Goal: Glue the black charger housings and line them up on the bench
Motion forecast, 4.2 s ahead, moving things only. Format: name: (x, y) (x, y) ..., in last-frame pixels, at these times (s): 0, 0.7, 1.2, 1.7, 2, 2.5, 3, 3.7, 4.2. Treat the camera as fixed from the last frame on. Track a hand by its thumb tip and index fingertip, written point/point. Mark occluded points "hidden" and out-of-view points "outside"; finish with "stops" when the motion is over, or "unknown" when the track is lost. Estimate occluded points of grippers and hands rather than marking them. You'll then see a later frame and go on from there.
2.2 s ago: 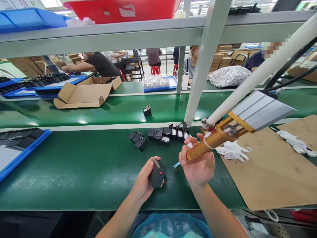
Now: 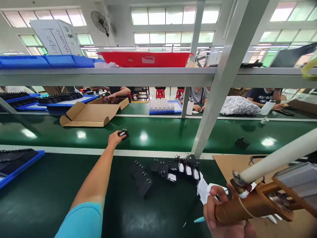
gold glue dispenser with blue nozzle: (248, 206) (251, 212) (241, 209) (242, 219) (243, 222) (238, 222) (240, 226) (243, 211) (245, 209)
black charger housing: (123, 134) outside outside outside outside outside outside outside outside
left hand: (126, 134)/(123, 132) outside/(168, 225) (165, 237)/(166, 222) outside/(169, 237) outside outside/(174, 232) outside/(179, 229) (171, 236)/(175, 217) outside/(179, 226)
right hand: (255, 224)/(226, 186) (253, 231)/(229, 195) (245, 231)/(213, 196) outside/(212, 203) outside/(214, 214) outside/(210, 202) outside/(209, 211) (248, 228)/(219, 196) (250, 225)/(223, 198)

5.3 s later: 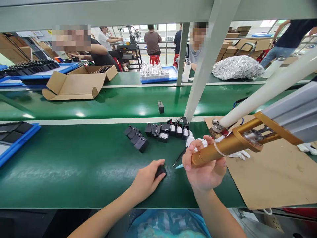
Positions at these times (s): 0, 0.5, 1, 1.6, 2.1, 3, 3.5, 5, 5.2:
gold glue dispenser with blue nozzle: (225, 147) (225, 146) (224, 146) (228, 131) (228, 128) (231, 128) (227, 131) (227, 133) (226, 134)
black charger housing: (160, 172) (156, 177) (151, 180) (155, 166) (157, 159) stops
black charger housing: (161, 108) (161, 108) (161, 108) (161, 108) (127, 107) (172, 181) stops
bunch of three black chargers: (133, 135) (133, 135) (133, 135) (133, 135) (133, 135) (133, 135) (131, 136) (128, 105) (130, 108)
left hand: (162, 173)/(164, 162) (151, 162)/(161, 161) (146, 167)/(156, 163) (166, 162)/(167, 146) (134, 103)/(133, 100) (170, 197)/(186, 179) (138, 143)/(131, 125) (136, 109)/(123, 99) (138, 110)/(125, 101)
right hand: (222, 155)/(206, 140) (223, 153)/(206, 137) (223, 154)/(207, 138) (201, 141)/(213, 127) (204, 141)/(212, 127) (204, 146)/(211, 129) (203, 146)/(211, 129) (204, 146)/(210, 131) (204, 146)/(210, 132)

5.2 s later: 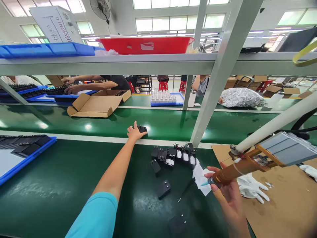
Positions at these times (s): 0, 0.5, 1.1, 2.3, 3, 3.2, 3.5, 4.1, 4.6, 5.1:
gold glue dispenser with blue nozzle: (237, 169) (237, 166) (236, 166) (236, 167) (241, 180) (241, 191) (242, 203) (234, 201) (230, 198) (218, 194)
black charger housing: (156, 167) (156, 166) hidden (115, 175) stops
black charger housing: (163, 189) (163, 189) (163, 188) (124, 177) stops
black charger housing: (177, 223) (177, 223) (177, 223) (183, 220) (175, 221) (175, 221) (173, 227) (170, 224) (169, 218) (171, 214)
bunch of three black chargers: (141, 131) (60, 144) stops
left hand: (147, 131)/(136, 122) (162, 167)/(151, 161) (166, 196)/(166, 166) (189, 223)/(194, 210) (176, 223)/(181, 214) (172, 212)/(179, 209) outside/(179, 216) (173, 231)/(173, 214) (173, 224)/(173, 205) (177, 218)/(175, 200)
right hand: (214, 181)/(220, 164) (213, 183)/(220, 163) (213, 183)/(221, 163) (214, 180)/(224, 162) (229, 189)/(219, 164) (234, 202)/(214, 171) (242, 220)/(213, 183) (233, 216)/(207, 193) (233, 211)/(206, 182) (218, 206)/(195, 183)

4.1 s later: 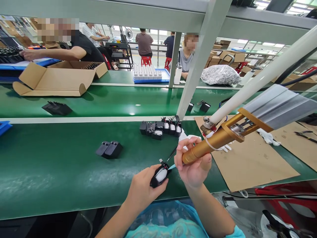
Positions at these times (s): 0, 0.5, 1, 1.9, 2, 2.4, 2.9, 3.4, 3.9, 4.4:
gold glue dispenser with blue nozzle: (211, 143) (208, 142) (200, 140) (205, 136) (206, 136) (208, 135) stops
black charger housing: (160, 175) (160, 172) (162, 168) (149, 168) (149, 168) (152, 168) (154, 167) (144, 163) (134, 161) (131, 172)
left hand: (164, 179)/(163, 168) (163, 175)/(163, 162) (166, 170)/(164, 158) (147, 163)/(152, 153) (147, 159)/(154, 153) (156, 166)/(161, 162) (157, 169)/(159, 166) (142, 151)/(145, 151) (132, 150)/(136, 150) (124, 159)/(132, 157)
right hand: (210, 153)/(191, 144) (210, 150)/(190, 136) (200, 148)/(181, 137) (208, 143)/(192, 129) (208, 143)/(193, 129) (208, 142)/(195, 129) (207, 141)/(196, 129) (211, 142)/(198, 128) stops

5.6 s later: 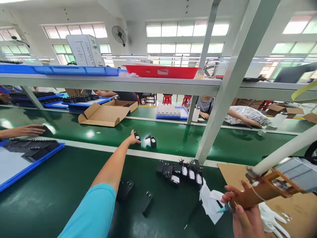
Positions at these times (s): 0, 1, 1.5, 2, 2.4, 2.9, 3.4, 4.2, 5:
gold glue dispenser with blue nozzle: (258, 194) (259, 201) (255, 183) (251, 179) (253, 180) (253, 178) stops
black charger housing: (126, 190) (126, 190) (126, 190) (127, 191) outside outside (141, 218) outside outside
black charger housing: (137, 138) (147, 149) (150, 167) stops
black charger housing: (153, 142) (150, 147) (156, 166) stops
left hand: (142, 136)/(141, 134) (149, 154)/(154, 147) (151, 176)/(158, 151) (126, 204)/(134, 185) outside/(137, 205) (136, 237)/(148, 208) (129, 223)/(150, 200) outside/(145, 215) outside/(141, 229)
right hand: (238, 200)/(243, 182) (235, 202)/(240, 184) (227, 191)/(236, 180) (228, 194)/(238, 178) (231, 197)/(241, 181) (228, 199)/(246, 182) (227, 200)/(247, 181) (227, 201)/(246, 182) (226, 201)/(243, 182)

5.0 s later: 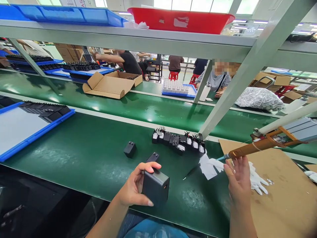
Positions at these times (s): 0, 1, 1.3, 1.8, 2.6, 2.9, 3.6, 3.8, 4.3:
gold glue dispenser with blue nozzle: (254, 147) (251, 146) (251, 146) (249, 147) (244, 147) (245, 150) (248, 166) (248, 168) (237, 167)
black charger housing: (130, 149) (130, 149) (130, 149) (130, 147) (136, 119) (138, 108) stops
black charger housing: (156, 187) (131, 150) (133, 150) (135, 151) (142, 119) (144, 108) stops
black charger housing: (153, 158) hidden hidden (141, 153) (152, 108) (149, 109) stops
black charger housing: (155, 137) (155, 137) (155, 137) (155, 137) (155, 137) (156, 135) (163, 186) (164, 183) (166, 185)
left hand: (151, 208)/(151, 173) (151, 171)/(162, 154) (143, 164)/(149, 153) (142, 153)/(138, 138) (154, 110)/(146, 102) (157, 135)/(155, 119) (161, 199)/(172, 173) (165, 184)/(166, 167) (169, 190)/(169, 177)
right hand: (223, 164)/(243, 152) (222, 163)/(242, 151) (222, 164)/(242, 152) (223, 165)/(241, 152) (219, 166)/(234, 155) (226, 165)/(241, 154) (228, 167)/(232, 150) (231, 170)/(228, 150) (230, 175)/(215, 156)

